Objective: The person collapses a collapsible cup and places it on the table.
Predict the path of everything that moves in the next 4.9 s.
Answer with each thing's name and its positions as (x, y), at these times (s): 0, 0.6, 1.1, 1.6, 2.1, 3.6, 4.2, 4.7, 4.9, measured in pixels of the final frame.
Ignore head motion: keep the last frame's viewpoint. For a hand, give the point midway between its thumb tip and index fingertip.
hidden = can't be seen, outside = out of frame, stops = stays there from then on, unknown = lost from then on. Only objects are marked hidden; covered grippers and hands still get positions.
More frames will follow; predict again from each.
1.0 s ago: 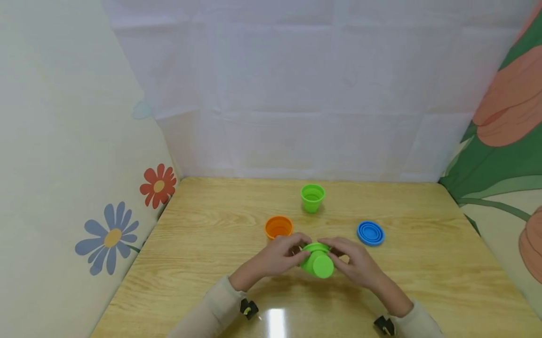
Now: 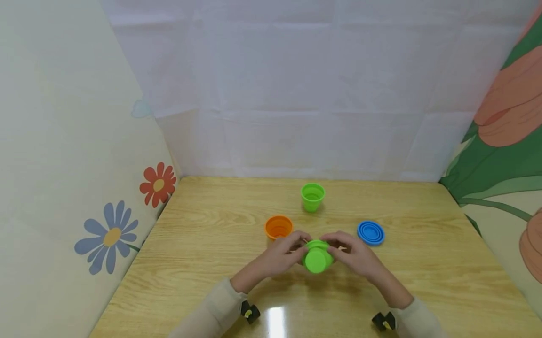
green collapsible cup: (318, 256) (315, 249) (317, 262) (315, 254) (315, 259) (317, 245) (317, 258) (316, 254) (314, 259)

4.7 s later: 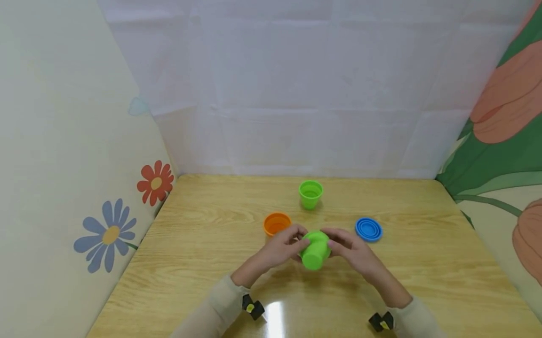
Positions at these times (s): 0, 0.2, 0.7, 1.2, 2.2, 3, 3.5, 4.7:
right hand: (306, 234) (303, 237) (303, 238) (302, 241) (306, 234) (308, 232) (304, 242) (302, 249)

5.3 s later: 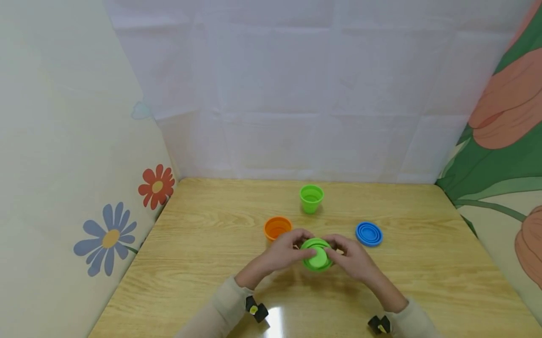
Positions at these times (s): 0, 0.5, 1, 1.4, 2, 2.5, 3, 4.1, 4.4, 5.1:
green collapsible cup: (318, 254) (317, 256) (316, 255) (316, 253) (318, 255) (318, 250) (316, 248) (316, 242) (316, 248) (315, 255)
left hand: (298, 245) (298, 244) (297, 243) (296, 241) (295, 242) (293, 238) (293, 236) (291, 231) (293, 234) (294, 243)

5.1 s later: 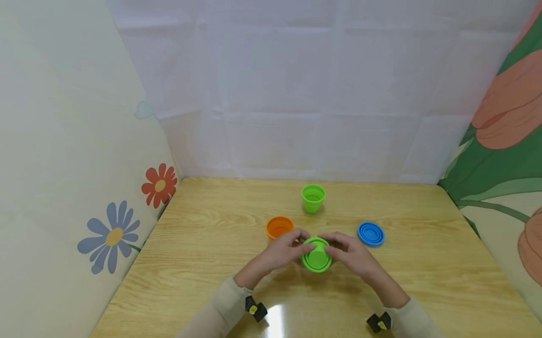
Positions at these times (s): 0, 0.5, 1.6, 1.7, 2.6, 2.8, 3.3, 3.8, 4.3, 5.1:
green collapsible cup: (317, 254) (317, 257) (319, 252) (320, 251) (322, 254) (323, 254) (323, 246) (327, 242) (330, 245) (333, 246)
left hand: (295, 242) (296, 245) (295, 240) (295, 240) (297, 244) (297, 244) (297, 239) (301, 241) (303, 248) (308, 253)
right hand: (302, 241) (302, 244) (306, 237) (306, 237) (308, 239) (309, 239) (313, 235) (319, 232) (318, 233) (319, 237)

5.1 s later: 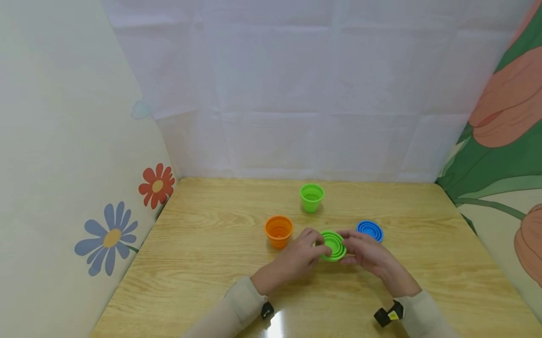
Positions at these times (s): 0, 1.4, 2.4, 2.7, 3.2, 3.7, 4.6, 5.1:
green collapsible cup: (332, 245) (331, 237) stops
left hand: (307, 253) (304, 229) (304, 227) (304, 228) (303, 228) (305, 230) (277, 230) (257, 238)
right hand: (318, 236) (321, 229) (321, 224) (321, 224) (324, 222) (325, 222) (302, 223) (284, 230)

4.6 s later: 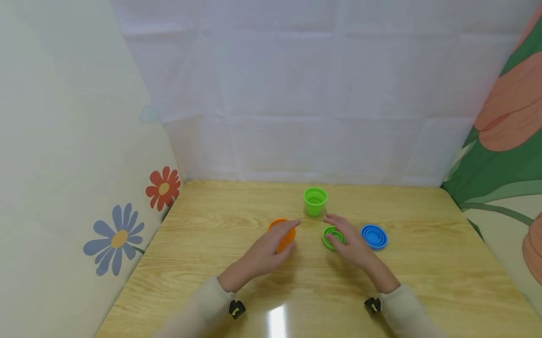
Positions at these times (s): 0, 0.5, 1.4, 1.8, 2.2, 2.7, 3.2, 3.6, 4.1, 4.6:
orange collapsible cup: (282, 235) (282, 235) (283, 236) (285, 239) (287, 239) (293, 241) (300, 246) (299, 251) (304, 248) (303, 245)
left hand: (280, 232) (261, 240) (256, 240) (258, 245) (262, 243) (270, 235) (276, 234) (278, 238) (280, 238) (283, 235)
right hand: (306, 226) (287, 232) (275, 240) (276, 244) (279, 241) (284, 233) (287, 232) (289, 235) stops

